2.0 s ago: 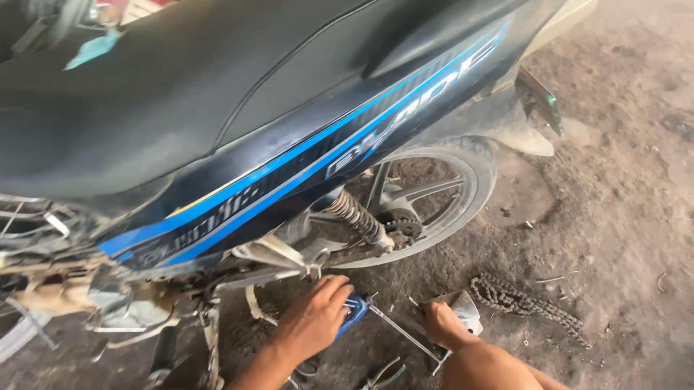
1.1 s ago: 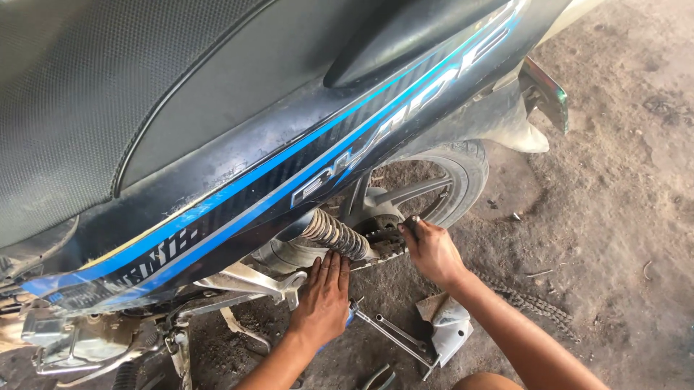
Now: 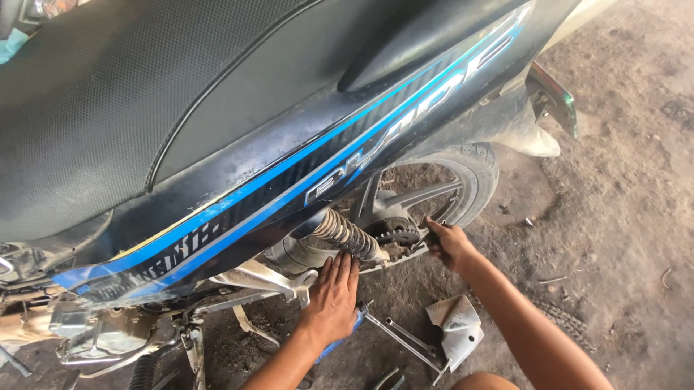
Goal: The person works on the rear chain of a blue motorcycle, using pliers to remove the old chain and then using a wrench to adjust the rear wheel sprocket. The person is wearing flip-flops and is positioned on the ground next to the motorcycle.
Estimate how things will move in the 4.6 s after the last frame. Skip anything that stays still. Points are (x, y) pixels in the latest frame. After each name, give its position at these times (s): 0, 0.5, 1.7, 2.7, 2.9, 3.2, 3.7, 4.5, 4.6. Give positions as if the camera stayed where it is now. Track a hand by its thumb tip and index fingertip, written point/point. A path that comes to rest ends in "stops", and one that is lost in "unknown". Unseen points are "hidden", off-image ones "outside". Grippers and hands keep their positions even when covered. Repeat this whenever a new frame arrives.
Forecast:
small combination wrench: (421, 243) (421, 233) (426, 257) (421, 240) (420, 234) (434, 268) (421, 250) (483, 186) (488, 180)
right hand: (428, 221)/(429, 232) (422, 214)/(425, 220) (437, 261)/(430, 256) (432, 222)/(432, 234) (430, 220)/(428, 227) (450, 270)/(440, 273) (425, 252)/(424, 262) (470, 185)/(506, 168) (469, 177)/(503, 157)

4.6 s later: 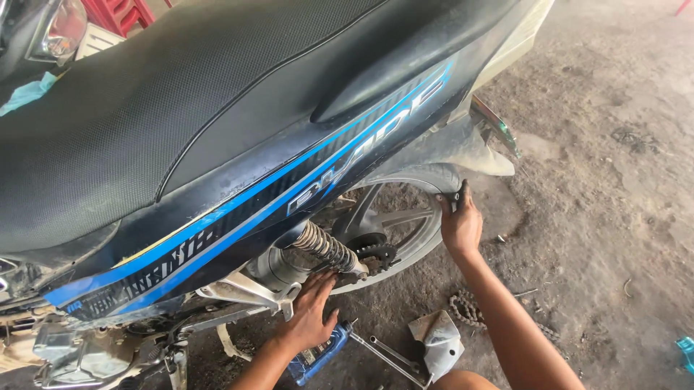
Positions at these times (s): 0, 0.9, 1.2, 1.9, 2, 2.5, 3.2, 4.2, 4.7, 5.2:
small combination wrench: (457, 198) (467, 195) (425, 263) (414, 266) (412, 266) (413, 263) (414, 263) (414, 264) (414, 266) (399, 323)
right hand: (440, 195)/(468, 177) (448, 192)/(465, 171) (406, 258)/(409, 270) (392, 262)/(395, 273) (393, 262)/(396, 272) (391, 261)/(394, 269) (393, 261)/(395, 266) (395, 261)/(398, 269) (395, 264)/(398, 273) (374, 359)/(378, 355)

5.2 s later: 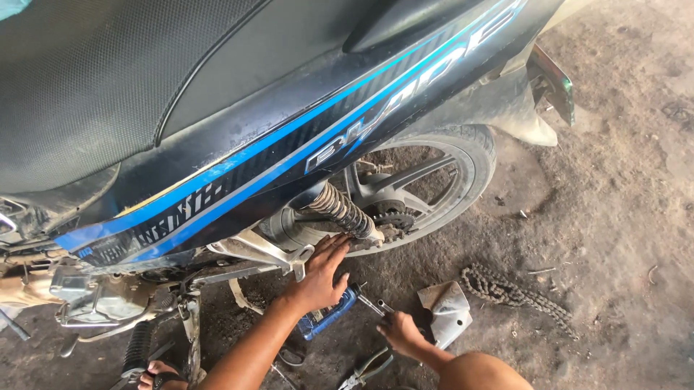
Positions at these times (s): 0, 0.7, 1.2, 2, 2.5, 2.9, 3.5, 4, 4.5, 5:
small combination wrench: (410, 293) (386, 352) stops
T-handle socket wrench: (388, 319) (422, 304) (493, 229) (452, 219) (455, 219) (452, 219) (471, 215) (477, 206) stops
left hand: (347, 276)/(346, 243) (347, 274)/(346, 242) (348, 276)/(346, 241) (349, 280)/(345, 241) (348, 279)/(346, 241) (344, 279)/(343, 254) (447, 223)/(449, 221) stops
right hand: (381, 324)/(385, 321) (430, 305)/(431, 306) (550, 195)/(539, 218) (483, 189)/(500, 189) (518, 207)/(503, 195) (503, 203)/(495, 200) (494, 209)/(483, 201) (479, 203)/(473, 205) (483, 203)/(476, 204) (486, 202)/(478, 199)

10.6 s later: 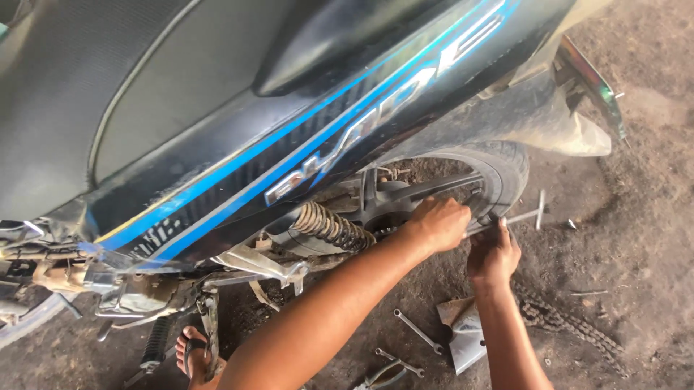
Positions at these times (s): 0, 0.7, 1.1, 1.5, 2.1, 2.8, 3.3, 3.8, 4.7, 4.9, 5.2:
T-handle socket wrench: (477, 230) (487, 233) (485, 231) (482, 233) (481, 228) (481, 226) (480, 229) (487, 232) (467, 241) stops
long combination wrench: (418, 330) (418, 330) (418, 330) (418, 330) (418, 330) (418, 330) (418, 330) (418, 330) (410, 325) (410, 321) (437, 286)
left hand: (461, 229)/(452, 228) (442, 233)/(441, 235) (445, 237)/(445, 238) (448, 242)/(445, 237) (448, 242)/(444, 235) (450, 245)/(445, 237) (448, 243)/(444, 234) (463, 294)/(457, 283) (373, 261)/(361, 237) (377, 261)/(369, 240) (377, 259)/(367, 238)
right hand: (507, 220)/(494, 216) (523, 223)/(511, 224) (513, 220)/(503, 225) (501, 220)/(498, 225) (507, 220)/(499, 217) (505, 220)/(496, 219) (501, 223)/(497, 221) (515, 223)/(505, 223) (408, 329)/(410, 310) (409, 331)/(414, 313) (434, 286)/(436, 280)

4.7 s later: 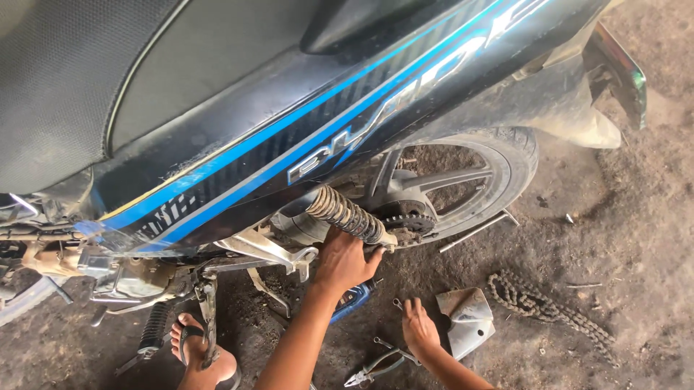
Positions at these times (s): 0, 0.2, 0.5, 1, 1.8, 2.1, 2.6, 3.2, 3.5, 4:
long combination wrench: (410, 315) (411, 311) (446, 275) (440, 243) (438, 258) (437, 260) (438, 286) (448, 275) (435, 257) (437, 243)
right hand: (407, 319)/(410, 301) (408, 321)/(413, 303) (438, 276)/(440, 271) (452, 240)/(460, 232) (448, 283)/(454, 270) (446, 286)/(449, 276) (442, 309)/(451, 309) (459, 245)/(452, 244) (435, 242)/(430, 256) (436, 248)/(435, 243)

